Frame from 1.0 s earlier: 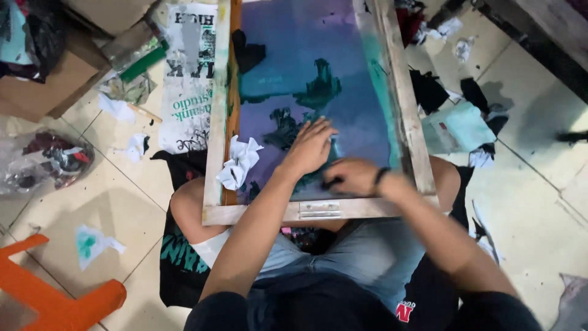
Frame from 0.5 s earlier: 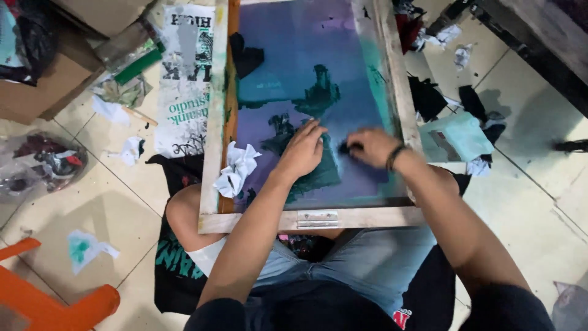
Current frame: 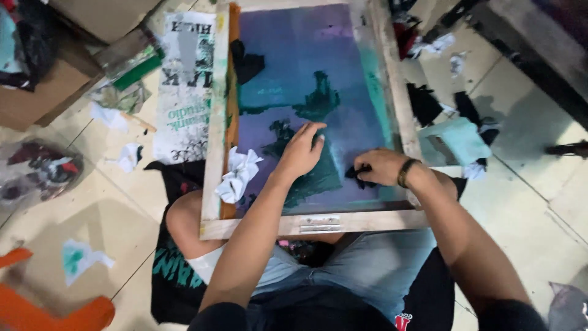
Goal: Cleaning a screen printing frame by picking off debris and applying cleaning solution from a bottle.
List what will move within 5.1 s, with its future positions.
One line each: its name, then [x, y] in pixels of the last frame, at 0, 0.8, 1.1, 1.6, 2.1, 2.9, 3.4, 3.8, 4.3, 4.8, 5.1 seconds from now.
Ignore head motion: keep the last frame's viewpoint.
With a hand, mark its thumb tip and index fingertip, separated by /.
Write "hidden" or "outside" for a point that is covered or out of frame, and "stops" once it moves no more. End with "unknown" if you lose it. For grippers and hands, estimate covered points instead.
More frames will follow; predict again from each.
small black rag: [358, 175] [324, 149] [322, 146] [311, 138] [316, 142] [289, 125] [281, 123] [286, 124] [415, 227] [415, 217] [424, 226]
translucent plastic cleaning solution bottle: [454, 143] [454, 143] [459, 143] [488, 146] [518, 133] [460, 160] [447, 176] [465, 189] [451, 173] [446, 175] [452, 187]
left hand: [319, 139]/[326, 126] [334, 143]/[338, 136] [325, 134]/[331, 129] [316, 127]/[319, 124] [318, 132]/[324, 126] [272, 114]/[295, 112] [262, 113]/[287, 112] [269, 113]/[291, 113] [432, 215]/[423, 214] [406, 174]/[438, 206] [425, 191]/[440, 215]
right hand: [359, 171]/[354, 170] [509, 143]/[505, 135] [475, 152]/[485, 145] [526, 121]/[536, 140] outside/[578, 90] [368, 140]/[379, 146] [368, 166]/[368, 151] [376, 168]/[392, 162] [363, 154]/[383, 149] [356, 158]/[370, 145] [360, 164]/[369, 150]

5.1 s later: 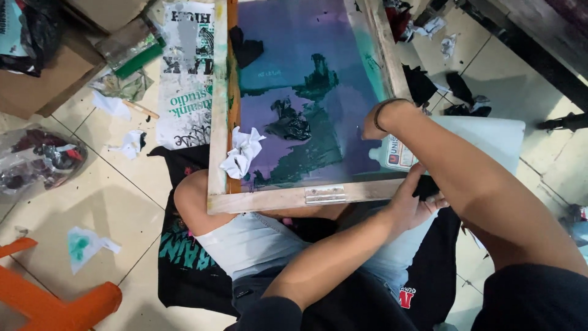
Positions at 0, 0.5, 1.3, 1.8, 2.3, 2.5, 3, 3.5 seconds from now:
small black rag: [425, 188] [404, 173] [374, 154] [327, 142] [278, 106] [266, 111] [254, 106] [268, 111]
translucent plastic cleaning solution bottle: [450, 147] [434, 139] [381, 132] [364, 129] [394, 63] [404, 64] [417, 96] [409, 102]
left hand: [425, 155]/[440, 176] [408, 154]/[420, 168] [364, 121]/[385, 139] [338, 114]/[341, 135] [290, 94]/[290, 96] [275, 98]/[277, 100] [258, 90]/[263, 90] [276, 100]/[280, 100]
right hand: [362, 136]/[370, 124] [352, 123]/[359, 113] [330, 103]/[351, 102] [381, 142]/[375, 88] [387, 70]/[401, 34] [422, 61]/[418, 36] [390, 69]/[380, 59] [397, 71]/[381, 74]

